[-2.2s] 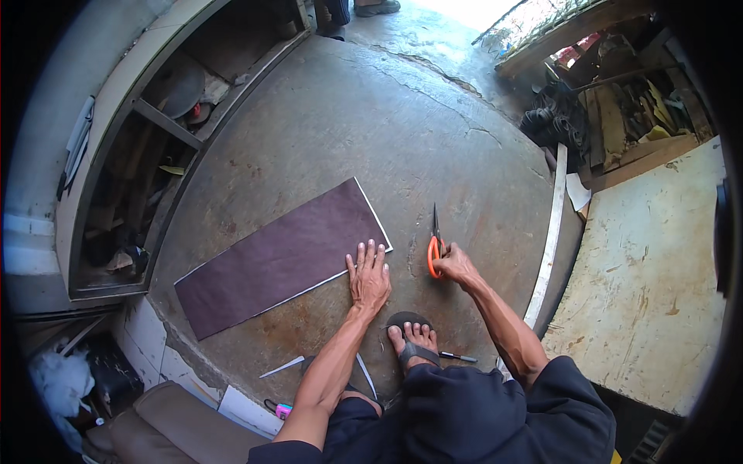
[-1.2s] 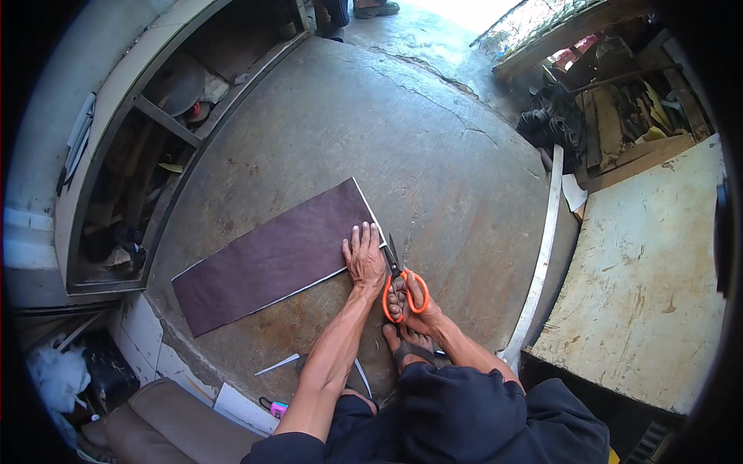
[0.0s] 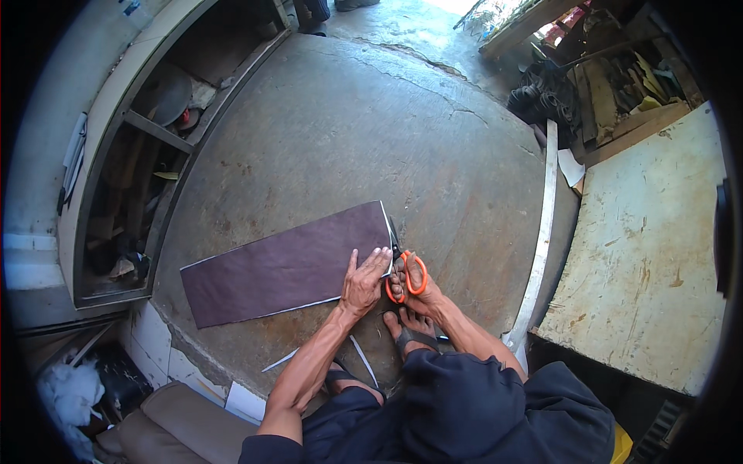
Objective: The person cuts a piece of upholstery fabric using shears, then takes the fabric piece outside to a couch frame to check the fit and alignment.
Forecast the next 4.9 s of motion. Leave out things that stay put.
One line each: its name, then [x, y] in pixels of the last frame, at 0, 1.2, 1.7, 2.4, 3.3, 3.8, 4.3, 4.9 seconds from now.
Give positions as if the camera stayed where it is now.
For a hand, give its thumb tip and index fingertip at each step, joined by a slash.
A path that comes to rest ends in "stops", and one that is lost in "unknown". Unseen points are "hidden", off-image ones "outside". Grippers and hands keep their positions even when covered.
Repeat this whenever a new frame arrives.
orange-handled shears: [402, 262] [431, 239] [431, 251] [430, 248] [458, 244] [463, 253] stops
maroon fabric panel with white backing: [288, 266] [299, 280] [299, 280] [298, 281] [301, 281] [312, 278] [407, 276] [343, 258]
left hand: [377, 274]/[388, 249] [386, 304]/[395, 283] unknown
right hand: [412, 253]/[397, 270] [420, 248]/[436, 239] [426, 259]/[445, 258] [427, 254]/[444, 257] [455, 259]/[467, 250] [433, 272]/[419, 262] [528, 163]/[525, 148] [444, 156]/[448, 152]

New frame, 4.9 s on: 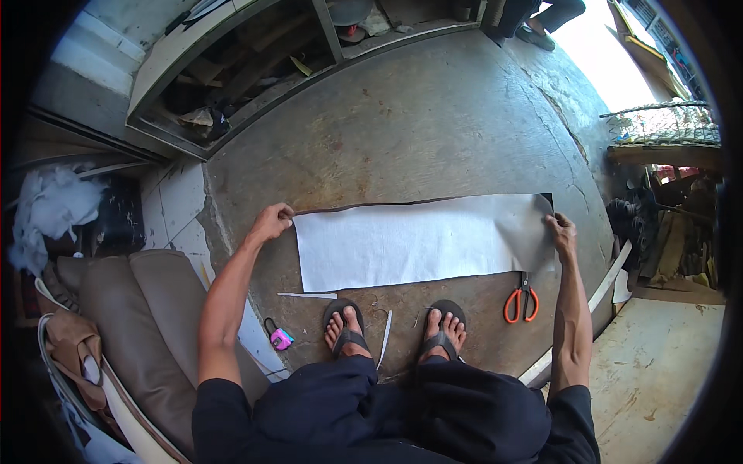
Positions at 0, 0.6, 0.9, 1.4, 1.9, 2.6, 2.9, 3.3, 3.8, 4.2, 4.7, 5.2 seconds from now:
maroon fabric panel with white backing: [420, 241] [433, 239] [422, 240] [423, 238] [492, 238] [492, 238] [492, 238] [492, 238] [492, 238] [492, 238] [492, 238] [435, 237]
bundle of maroon and white fabric pieces: [207, 8] [207, 8] [207, 8] [207, 8] outside [262, 26] [429, 239] [448, 264] [431, 274] [426, 274] [309, 145] [302, 132]
left hand: [294, 227]/[293, 218] [329, 234]/[324, 232] [313, 228]/[309, 226] [295, 200]/[291, 196] outside [299, 59]/[296, 59] [453, 297]/[461, 279] [442, 282]/[427, 233] [302, 207]/[299, 197] [412, 350]/[457, 320] [258, 63]/[262, 51] [342, 200]/[344, 195]
right hand: [547, 215]/[550, 213] [549, 243]/[555, 233] [547, 242]/[550, 238] [548, 243]/[550, 241] [538, 269]/[546, 262] [504, 249]/[513, 240] [460, 278]/[462, 267] [510, 299]/[507, 295] [537, 350]/[534, 326] [458, 358]/[447, 346] [524, 265]/[528, 260] [538, 257]/[541, 258]

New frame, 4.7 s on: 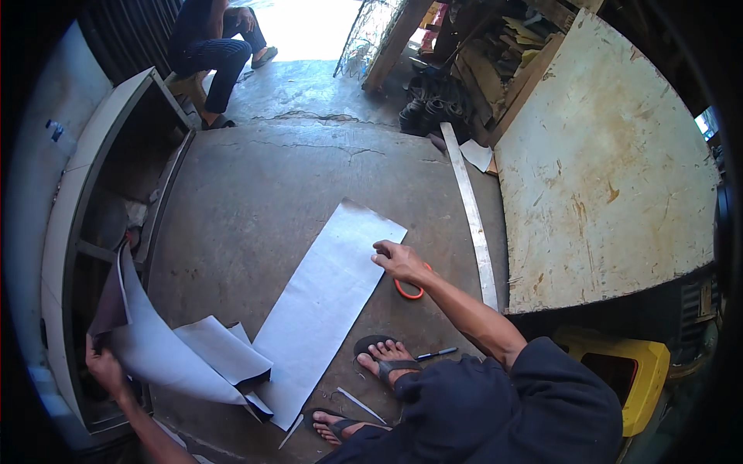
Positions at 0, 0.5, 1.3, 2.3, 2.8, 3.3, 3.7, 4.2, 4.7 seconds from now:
maroon fabric panel with white backing: [323, 304] [309, 309] [253, 380] [253, 380] [253, 380] [253, 380] [317, 307] [320, 306] [270, 350]
bundle of maroon and white fabric pieces: [180, 348] [166, 341] stops
seamed maroon fabric piece: hidden hidden [322, 293] [320, 305] [293, 337] hidden hidden hidden hidden
long maroon fabric panel: hidden hidden hidden hidden hidden [493, 348] [504, 354] [500, 313] [337, 350]
left hand: [101, 337]/[95, 325] [229, 362]/[228, 357] [284, 349]/[279, 342] [277, 378]/[274, 373] [294, 350]/[303, 344] [259, 425]/[251, 425] [251, 407]/[257, 410] [264, 403]/[259, 404] [314, 398]/[298, 360]
right hand: [373, 257]/[376, 246] [385, 231]/[389, 227] [321, 332]/[318, 326] [364, 258]/[369, 255] [316, 377]/[297, 342] [439, 242]/[442, 231] [511, 348]/[523, 337] [517, 305]/[521, 299] [324, 393]/[313, 381]

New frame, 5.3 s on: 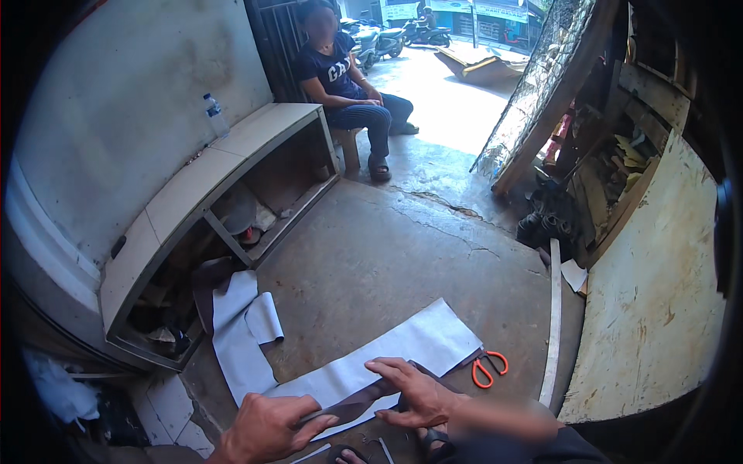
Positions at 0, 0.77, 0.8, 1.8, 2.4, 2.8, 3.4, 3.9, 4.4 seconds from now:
long maroon fabric panel: [366, 398] [332, 389] [325, 393] [382, 370] [371, 375] [378, 380] [372, 380] [373, 377] [369, 374]
left hand: [330, 426]/[316, 415] [227, 410]/[216, 395] [214, 399]/[204, 384] [288, 441]/[286, 436] [267, 435]/[260, 427] [273, 441]/[270, 436] [271, 439]/[269, 437] [279, 432]/[272, 433] [276, 429]/[270, 430]
right hand: [386, 411]/[371, 363] [440, 328]/[432, 316] [446, 326]/[438, 314] [481, 348]/[471, 336] [467, 329]/[472, 329] [470, 334]/[474, 334] [464, 331]/[469, 330] [470, 334]/[476, 331] [464, 331]/[470, 327]

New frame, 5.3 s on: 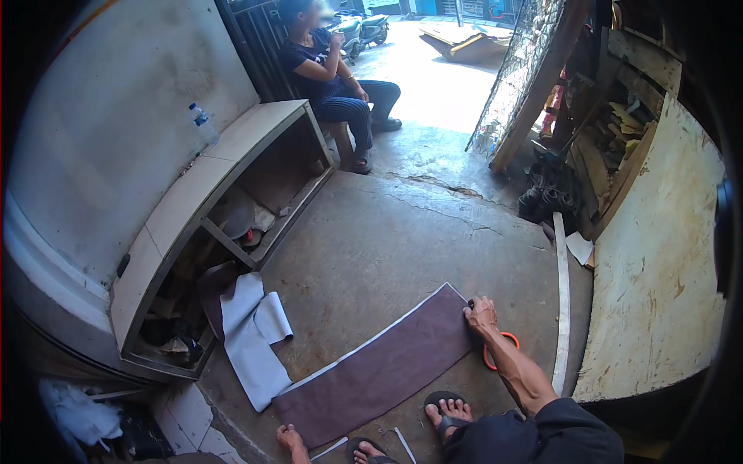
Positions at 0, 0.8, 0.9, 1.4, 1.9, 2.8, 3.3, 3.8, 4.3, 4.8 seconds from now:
bundle of maroon and white fabric pieces: [251, 333] [251, 333] [251, 333] [251, 333] [251, 333] [251, 333] [251, 333] [251, 333] [262, 322] [257, 341]
long maroon fabric panel: [378, 365] [380, 370] [381, 369] [376, 377] [378, 375] [384, 374] [380, 362] [381, 368] [400, 363] [404, 359]
left hand: [290, 424]/[284, 425] [286, 426]/[282, 426] [288, 427]/[284, 427] [287, 424]/[287, 426] [287, 421]/[288, 427] [300, 417]/[293, 411] [291, 379]/[277, 376] [285, 380]/[279, 384] [279, 383]/[274, 383] [252, 389]/[245, 391]
right hand: [466, 309]/[471, 303] [464, 311]/[469, 309] [468, 308]/[471, 308] [471, 308]/[477, 308] [473, 308]/[478, 308] [481, 335]/[489, 319] [494, 360]/[501, 345] [498, 361]/[496, 352] [512, 357]/[510, 350] [518, 350]/[519, 349]

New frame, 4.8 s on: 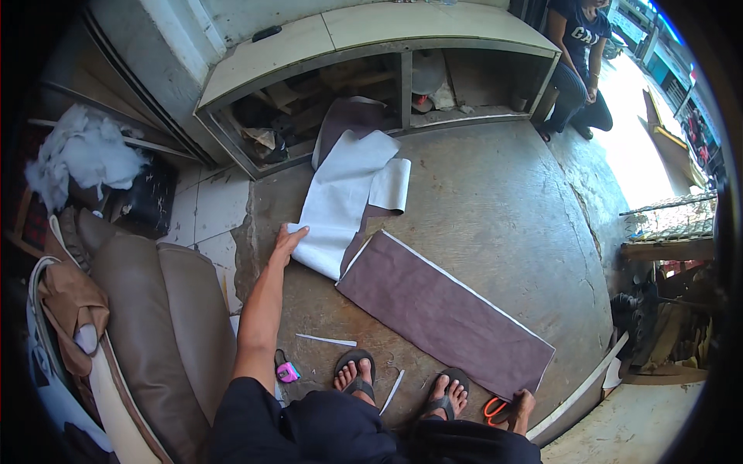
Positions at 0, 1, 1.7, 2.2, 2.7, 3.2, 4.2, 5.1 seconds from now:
orange-handled shears: [496, 409] [496, 409] [557, 401] hidden hidden hidden hidden hidden
bundle of maroon and white fabric pieces: [348, 191] [407, 218] [303, 225] hidden hidden hidden hidden hidden
long maroon fabric panel: [443, 313] [462, 331] [535, 324] hidden hidden hidden hidden hidden
left hand: [305, 230]/[294, 225] [358, 223]/[360, 209] [237, 253]/[224, 234] unknown
right hand: [519, 394]/[518, 393] [523, 394]/[523, 394] [597, 348]/[591, 340] unknown

